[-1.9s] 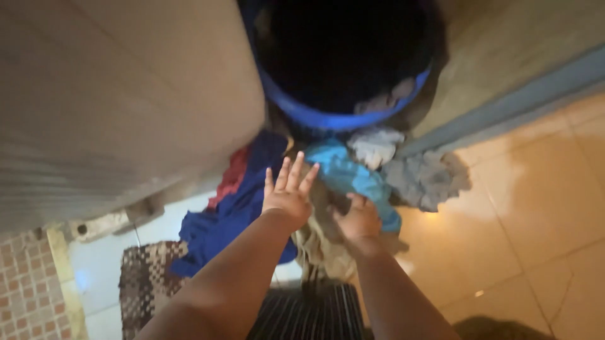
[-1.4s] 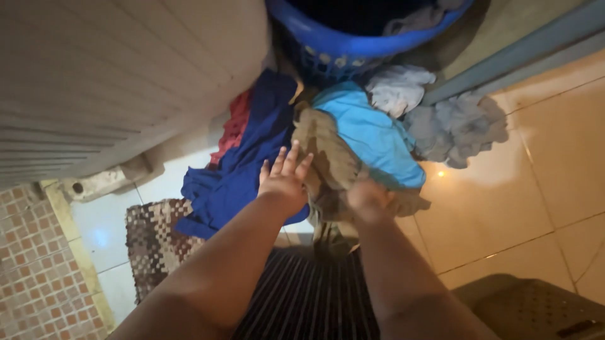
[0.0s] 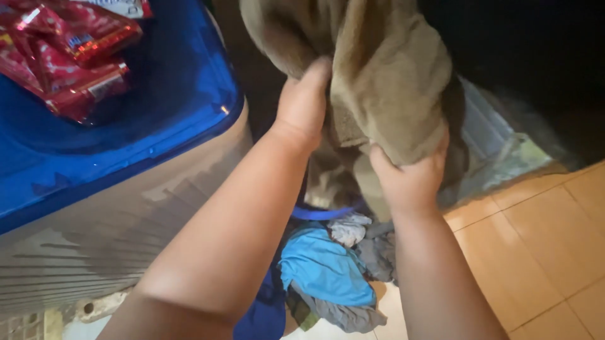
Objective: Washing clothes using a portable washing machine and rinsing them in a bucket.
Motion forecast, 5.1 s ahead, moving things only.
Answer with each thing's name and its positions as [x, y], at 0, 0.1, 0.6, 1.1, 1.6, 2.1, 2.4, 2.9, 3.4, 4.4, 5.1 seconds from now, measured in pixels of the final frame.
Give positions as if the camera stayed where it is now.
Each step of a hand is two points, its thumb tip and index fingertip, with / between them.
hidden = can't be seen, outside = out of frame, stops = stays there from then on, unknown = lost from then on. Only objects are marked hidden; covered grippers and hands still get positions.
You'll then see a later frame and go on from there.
khaki brown garment: [364, 80] [348, 92] [322, 152] [320, 156] [316, 168] [296, 119] stops
navy blue garment: [267, 307] [267, 307] [267, 307] [267, 307] [267, 307] [267, 307] [234, 289] [263, 286] [338, 163] [324, 166] [314, 157]
left hand: [325, 62]/[337, 58] [326, 93]/[315, 76] [305, 199]/[316, 172] [304, 201]/[318, 173] [312, 225]/[312, 197] [251, 311]/[243, 280] [244, 334]/[229, 294] [289, 280]/[293, 269] [322, 244]/[283, 178] [297, 207]/[297, 207] [301, 231]/[294, 205]
right hand: [372, 147]/[405, 111] [358, 152]/[385, 117] [336, 202]/[338, 174] [339, 198]/[337, 178] [321, 208]/[336, 176] [275, 303]/[289, 288] [258, 319]/[268, 305] [297, 316]/[310, 273] [349, 179]/[381, 146] [323, 195]/[328, 187] [318, 191]/[330, 177]

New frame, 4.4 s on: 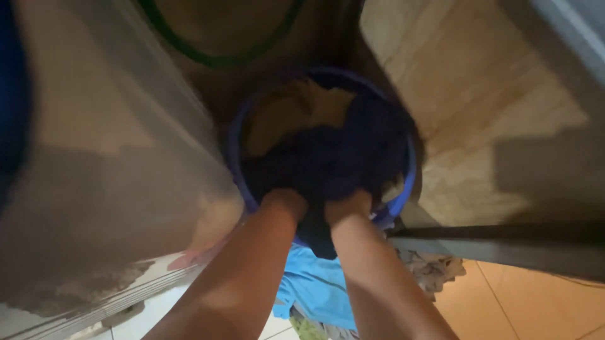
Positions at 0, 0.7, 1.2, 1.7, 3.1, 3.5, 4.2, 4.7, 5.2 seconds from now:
navy blue garment: [331, 156] [317, 144] [349, 179] [349, 179] [349, 179] [349, 179] hidden hidden hidden
red garment: [228, 266] [228, 266] [248, 252] [246, 252] [341, 132] [345, 128] [407, 140] stops
light blue and gray clothes bundle: [317, 291] [317, 291] [317, 291] [317, 291] [317, 291] [317, 291] [317, 291] [336, 251] [342, 263]
left hand: [299, 204]/[298, 202] [305, 248]/[295, 214] [253, 280]/[244, 256] [257, 286]/[231, 251] [310, 184]/[326, 148] [310, 181]/[325, 147] [329, 239]/[326, 213] [316, 278]/[319, 248] [330, 301]/[318, 249]
right hand: [330, 189]/[336, 177] [324, 188]/[338, 167] [279, 259]/[288, 250] [265, 246]/[261, 253] [351, 171]/[348, 136] [347, 167]/[350, 131] [364, 256]/[388, 238] [361, 279]/[390, 267] [360, 285]/[368, 264]

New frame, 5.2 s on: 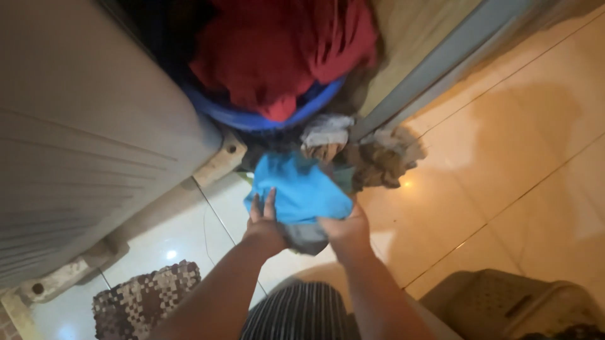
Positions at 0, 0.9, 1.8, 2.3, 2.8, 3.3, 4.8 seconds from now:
light blue and gray clothes bundle: [298, 196] outside [251, 16] outside stops
green, dark gray and white clothes bundle: [288, 194] [288, 194] [288, 194] [288, 194] [288, 194] [276, 195] [276, 65]
left hand: [297, 239]/[277, 190] [233, 26]/outside [244, 91]/[232, 33] [256, 109]/[233, 66] [262, 203]/[262, 184] [261, 213]/[261, 192] [237, 80]/[235, 7]
right hand: [320, 214]/[326, 193] outside [274, 96]/[283, 39] [280, 127]/[291, 83] [288, 221]/[285, 186] [295, 200]/[290, 190] [279, 88]/[267, 22]

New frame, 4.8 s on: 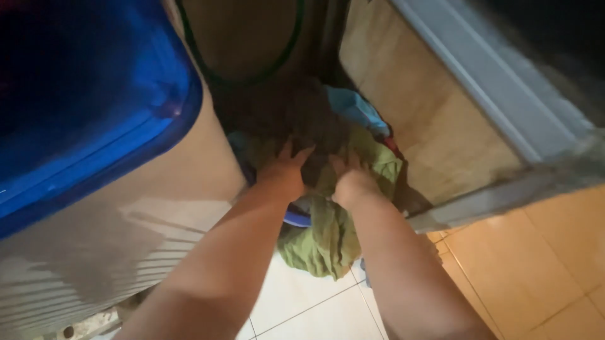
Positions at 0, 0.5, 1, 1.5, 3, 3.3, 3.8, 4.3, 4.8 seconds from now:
green, dark gray and white clothes bundle: [331, 179] [325, 180] [332, 191] [336, 199] [333, 129] [340, 139] [335, 142] stops
left hand: [305, 191]/[312, 144] [292, 193]/[299, 161] [298, 196]/[299, 164] [309, 269]/[315, 252] [331, 161]/[335, 125] [318, 171]/[330, 143] [321, 181]/[328, 151] [335, 253]/[343, 238] [335, 284]/[340, 267]
right hand: [332, 198]/[331, 153] [329, 188]/[325, 161] [361, 208]/[367, 192] [347, 274]/[349, 263] [343, 160]/[355, 122] [342, 175]/[350, 157] [333, 183]/[344, 154] [377, 267]/[383, 259] [348, 285]/[359, 272]

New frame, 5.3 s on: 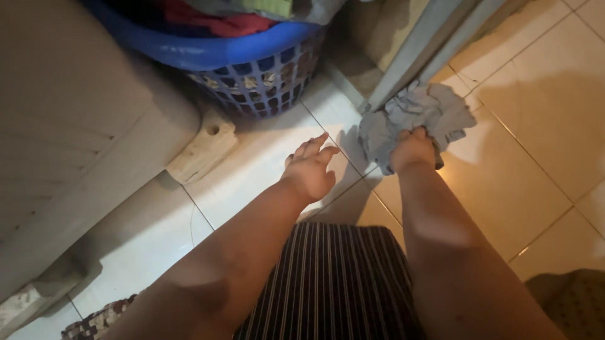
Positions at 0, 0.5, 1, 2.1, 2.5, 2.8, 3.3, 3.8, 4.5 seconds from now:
crumpled gray cloth: [416, 123] hidden hidden hidden hidden hidden outside outside hidden
left hand: [330, 177]/[335, 150] [338, 149]/[309, 88] unknown
right hand: [393, 154]/[401, 134] [390, 114]/[412, 87] unknown

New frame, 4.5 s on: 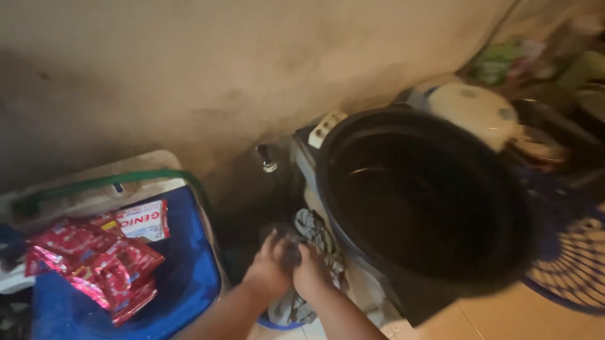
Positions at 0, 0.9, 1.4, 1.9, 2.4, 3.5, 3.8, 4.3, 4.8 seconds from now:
round blue perforated basket lid: [565, 250] [565, 250] [565, 250] [547, 233] outside [285, 142] [297, 191] [294, 232] [294, 259]
left hand: [293, 271]/[291, 246] [550, 260]/[572, 205] outside [599, 285]/[584, 241] [558, 269]/[548, 230] [247, 260]/[227, 196] [259, 277]/[251, 225] [273, 279]/[267, 238] [290, 275]/[281, 248]
right hand: [293, 265]/[296, 246] outside outside [557, 300]/[562, 273] outside [306, 234]/[319, 211] [316, 258]/[330, 239] [338, 259]/[329, 261] [330, 258]/[325, 260]

